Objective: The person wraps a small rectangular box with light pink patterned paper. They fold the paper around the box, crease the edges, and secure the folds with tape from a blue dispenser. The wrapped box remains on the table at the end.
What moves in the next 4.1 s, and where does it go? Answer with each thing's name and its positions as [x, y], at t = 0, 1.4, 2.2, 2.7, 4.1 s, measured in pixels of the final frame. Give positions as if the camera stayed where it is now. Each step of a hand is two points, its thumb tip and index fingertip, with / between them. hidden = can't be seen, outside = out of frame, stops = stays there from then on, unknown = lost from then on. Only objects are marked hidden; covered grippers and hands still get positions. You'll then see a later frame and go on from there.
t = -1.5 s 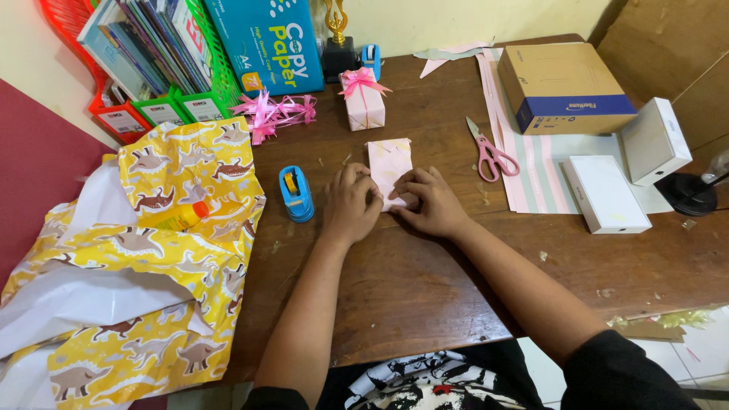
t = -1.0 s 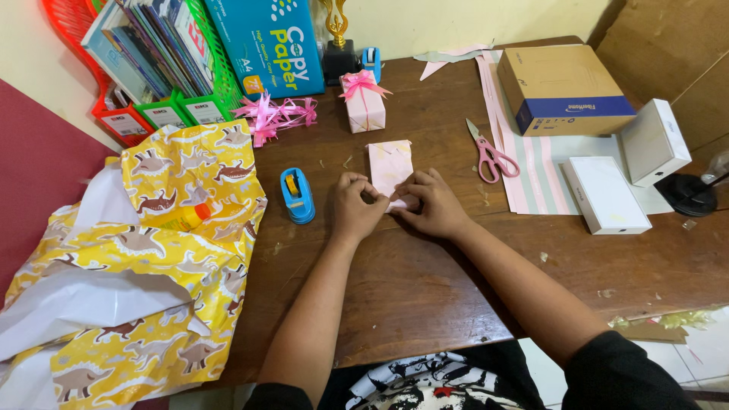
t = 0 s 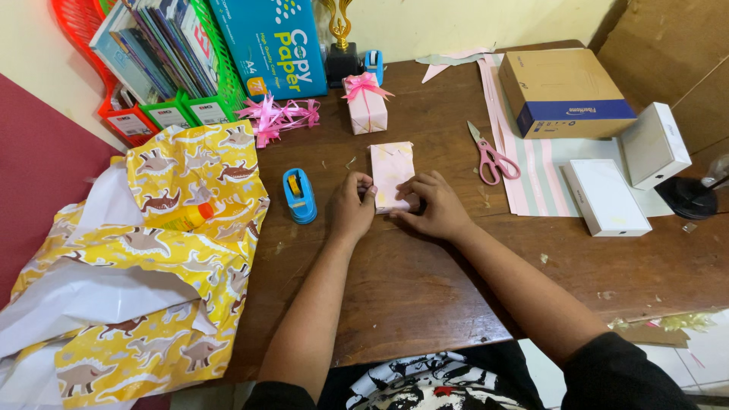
left hand: [380, 188]/[369, 182] [373, 194]/[371, 191] [292, 192]/[288, 199] [285, 190]/[283, 195] [301, 219]/[303, 230]
right hand: [395, 217]/[402, 198] [392, 212]/[395, 185] [305, 208]/[303, 188] [303, 207]/[304, 191] [297, 214]/[299, 196]

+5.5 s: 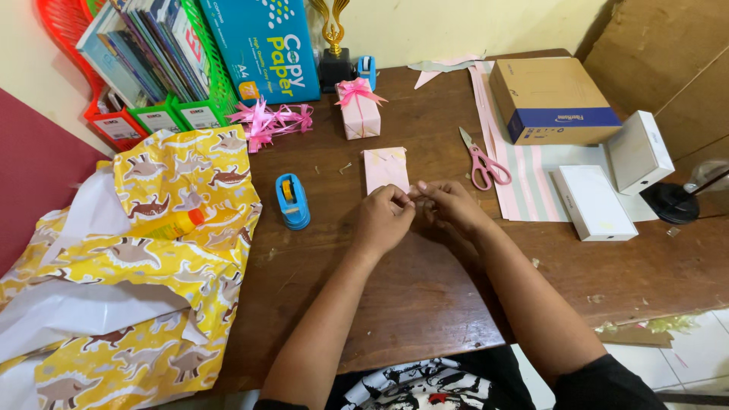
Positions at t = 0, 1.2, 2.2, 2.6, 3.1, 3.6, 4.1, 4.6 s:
piece of clear tape: [415, 199] [396, 210] hidden hidden hidden hidden hidden hidden
left hand: [411, 205]/[404, 205] [406, 213]/[386, 206] [405, 224]/[383, 207] [403, 227]/[394, 194] [402, 227]/[393, 194] [402, 226]/[392, 193] [382, 199]/[379, 187] [385, 199]/[368, 187]
right hand: [422, 184]/[412, 198] [408, 203]/[411, 200] [408, 200]/[410, 196] [406, 200]/[408, 196] [405, 200]/[408, 196] [408, 199]/[413, 170] [416, 190]/[410, 174] [403, 197]/[409, 182]

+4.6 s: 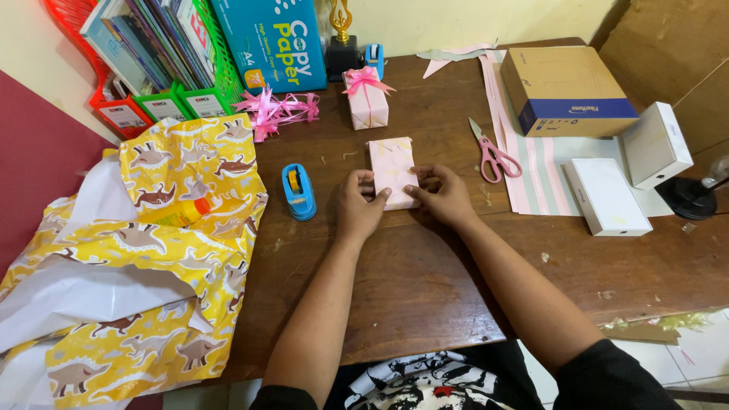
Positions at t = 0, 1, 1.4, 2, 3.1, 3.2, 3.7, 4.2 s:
left hand: [388, 191]/[371, 178] [374, 186]/[369, 178] [383, 189]/[369, 180] [389, 190]/[370, 184] [388, 192]/[374, 184] [386, 190]/[374, 185] [377, 194]/[370, 182] [382, 197]/[372, 182]
right hand: [407, 189]/[413, 174] [434, 168]/[428, 167] [408, 200]/[410, 180] [403, 200]/[402, 183] [413, 183]/[408, 174] [414, 183]/[410, 174] [405, 189]/[409, 174] [402, 194]/[407, 176]

